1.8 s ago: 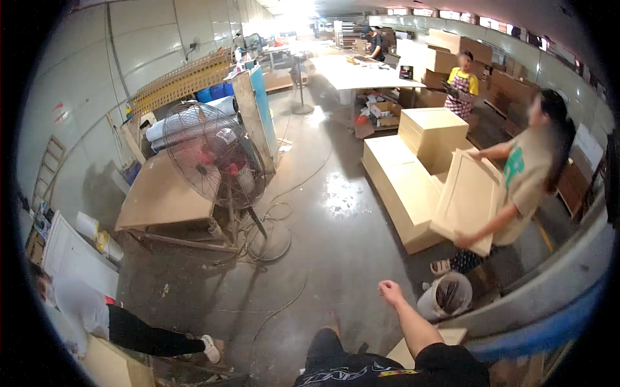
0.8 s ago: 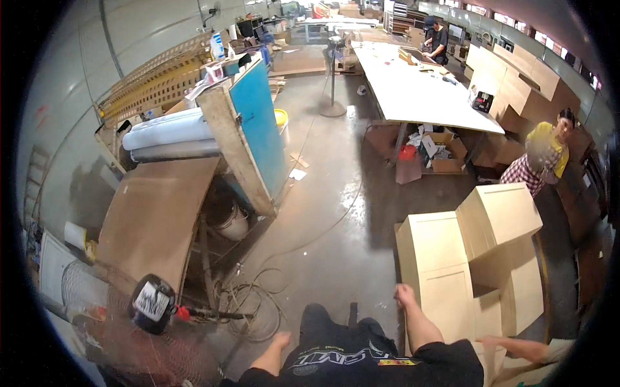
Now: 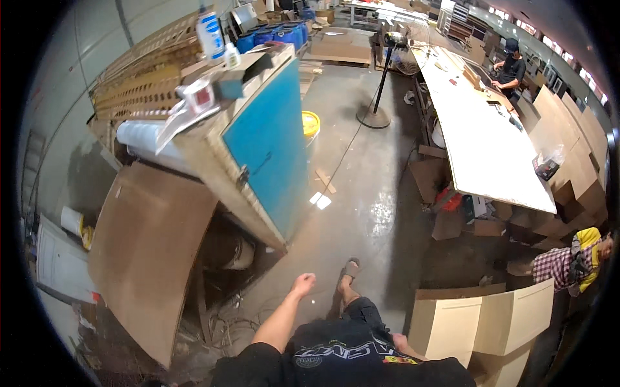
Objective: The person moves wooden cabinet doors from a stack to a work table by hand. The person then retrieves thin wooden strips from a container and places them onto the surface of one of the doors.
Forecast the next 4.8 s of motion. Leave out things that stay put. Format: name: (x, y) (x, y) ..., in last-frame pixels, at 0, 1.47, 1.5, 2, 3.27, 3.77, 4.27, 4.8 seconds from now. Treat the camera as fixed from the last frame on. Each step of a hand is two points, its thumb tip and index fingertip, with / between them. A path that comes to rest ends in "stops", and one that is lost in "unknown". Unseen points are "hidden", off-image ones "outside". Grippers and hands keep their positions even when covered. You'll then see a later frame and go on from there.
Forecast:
thin wooden strip with a pointed end: hidden (260, 127) (260, 127) (260, 127) (240, 104) (224, 133) (171, 177) (171, 177)
left hand: (313, 276)/(315, 278) (326, 130)/(326, 133) (325, 125)/(325, 129) (283, 127)/(277, 128) (234, 118)/(223, 118) (240, 116)/(225, 118) (238, 112)/(224, 113) (239, 113)/(228, 115)
right hand: (389, 335)/(390, 336) (371, 117)/(372, 118) (365, 112)/(366, 114) (335, 105)/(336, 108) (264, 82)/(268, 81) (235, 107)/(236, 108) (268, 120)/(273, 118) (269, 134)/(277, 133)

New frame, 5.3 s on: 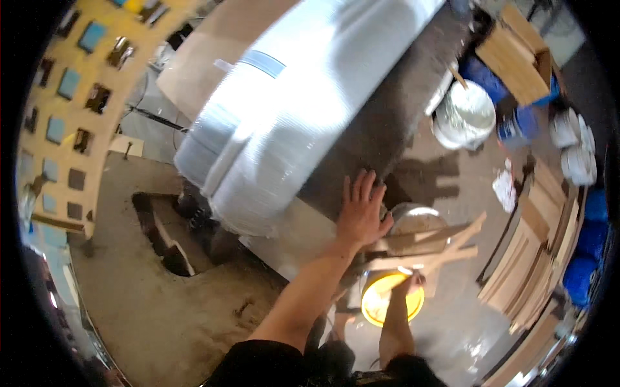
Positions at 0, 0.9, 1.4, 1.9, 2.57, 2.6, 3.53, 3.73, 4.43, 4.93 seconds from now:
thin wooden strip with blunt ends: (449, 252) (485, 154) (442, 107) (287, 39) stops
left hand: (410, 214)/(403, 184) (413, 218)/(406, 192) (412, 217)/(404, 191) (409, 217)/(402, 192) (413, 212)/(403, 187) (421, 214)/(409, 189) (221, 286)/(228, 281) (208, 266)/(215, 263) (180, 202)/(185, 204) (205, 104)/(210, 100)
right hand: (432, 272)/(434, 275) (514, 222)/(520, 208) (462, 132)/(464, 117) (459, 215)/(474, 206) (354, 338)/(360, 334) (353, 339)/(359, 335) (312, 333)/(313, 327) (277, 308)/(280, 305) (181, 163)/(187, 163) (228, 103)/(234, 102)

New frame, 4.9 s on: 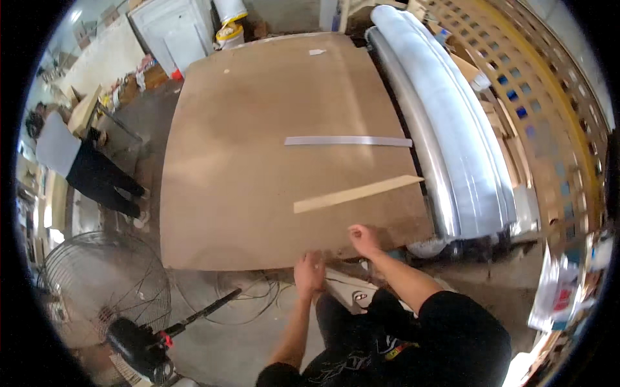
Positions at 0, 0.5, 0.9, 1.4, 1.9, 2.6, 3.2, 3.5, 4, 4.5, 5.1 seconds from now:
thin wooden strip with a pointed end: (358, 193) (353, 191) (327, 257) (248, 377) outside outside (99, 354) (70, 318) (55, 291) (44, 268) (40, 231)
thin wooden strip with blunt ends: (349, 140) (349, 136) (309, 168) outside outside (102, 370) (65, 311) (55, 280) (42, 262) hidden (32, 213)
left hand: (323, 258)/(317, 251) (326, 218)/(320, 204) (302, 300)/(301, 293) outside outside outside (113, 365)/(117, 365) (82, 331)/(84, 331) (64, 304)/(66, 304) (50, 279)/(53, 279) (44, 243)/(45, 243)
right hand: (350, 232)/(350, 228) (344, 143)/(344, 130) (314, 186)/(321, 162) outside outside (102, 368)/(108, 370) (70, 315)/(75, 316) (60, 288)/(65, 288) (47, 268)/(51, 267) (36, 238)/(35, 234) (33, 224)/(33, 218)

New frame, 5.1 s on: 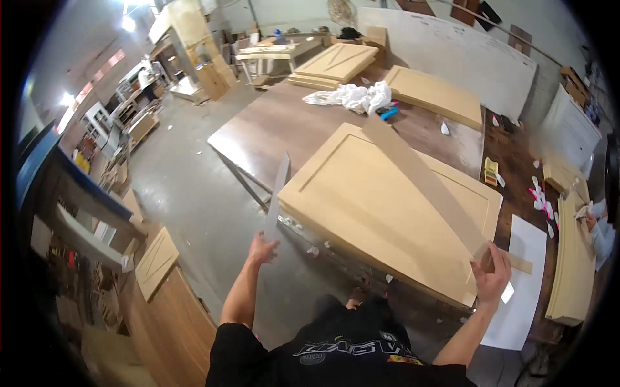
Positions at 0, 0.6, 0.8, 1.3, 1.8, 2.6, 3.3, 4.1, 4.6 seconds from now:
thin wooden strip with a pointed end: (277, 196) (331, 136) stops
thin wooden strip with blunt ends: (436, 193) (427, 216) (381, 185) (384, 208) (397, 225) (393, 225) (390, 218) (382, 208) (383, 206)
left hand: (277, 239)/(269, 234) (293, 154)/(290, 138) (328, 168)/(339, 143) (334, 185)/(343, 163) (329, 171)/(341, 145) (337, 179)/(347, 153) (340, 184)/(350, 157) (353, 191)/(351, 169) (352, 189)/(350, 170)
right hand: (472, 261)/(492, 244) (429, 225)/(447, 210) (397, 203)/(409, 184) (417, 226)/(428, 210) (419, 243)/(435, 227) (418, 248)/(433, 234) (421, 249)/(436, 234) (425, 257)/(437, 240) (424, 254)/(438, 235)

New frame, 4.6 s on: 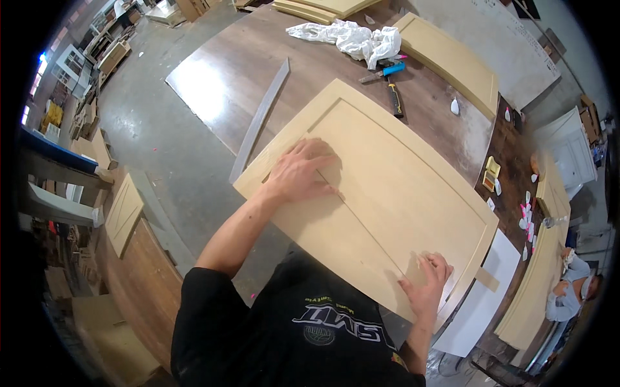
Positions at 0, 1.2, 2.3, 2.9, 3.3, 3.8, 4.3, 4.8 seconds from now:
thin wooden strip with blunt ends: (368, 211) (365, 234) (382, 236) (382, 240) (373, 228) (365, 218) (372, 229) (383, 240)
left hand: (333, 188)/(335, 160) (339, 121)/(336, 98) (390, 197)/(398, 173) (354, 159)/(355, 144) stops
right hand: (402, 277)/(423, 260) (391, 223)/(417, 204) (466, 278)/(474, 268) (459, 282)/(461, 279) (458, 279)/(461, 275) (365, 258)/(385, 226) (456, 272)/(451, 269) (482, 301)/(491, 302)

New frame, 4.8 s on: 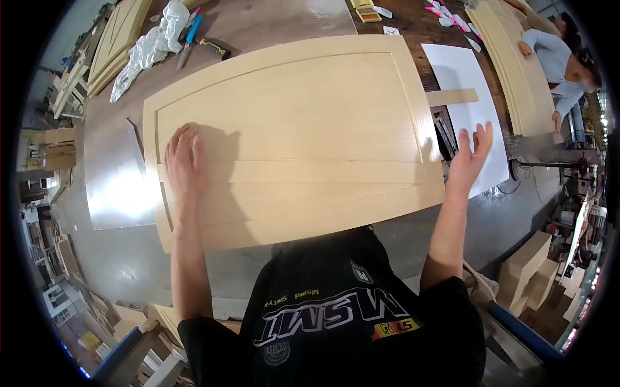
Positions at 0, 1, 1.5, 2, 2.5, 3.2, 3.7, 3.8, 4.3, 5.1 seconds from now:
thin wooden strip with blunt ends: (295, 171) (285, 174) (292, 174) (258, 168) (236, 172) (273, 167) (288, 170) (285, 170) (272, 174) (264, 167)
left hand: (201, 138)/(194, 126) (177, 128)/(158, 115) (166, 128)/(153, 117) (356, 135)/(340, 96) (169, 125)/(152, 115) (161, 169)/(157, 157) (158, 170)/(156, 158) (160, 171)/(159, 159) (165, 171)/(163, 157) (160, 169)/(157, 159)
right hand: (466, 129)/(479, 121) (316, 146)/(330, 105) (383, 134)/(399, 106) (392, 132)/(401, 105) (399, 127)/(403, 106) (416, 152)/(432, 122) (417, 166)/(429, 128) (417, 166)/(428, 129) (427, 169)/(431, 136) (422, 163)/(427, 133)

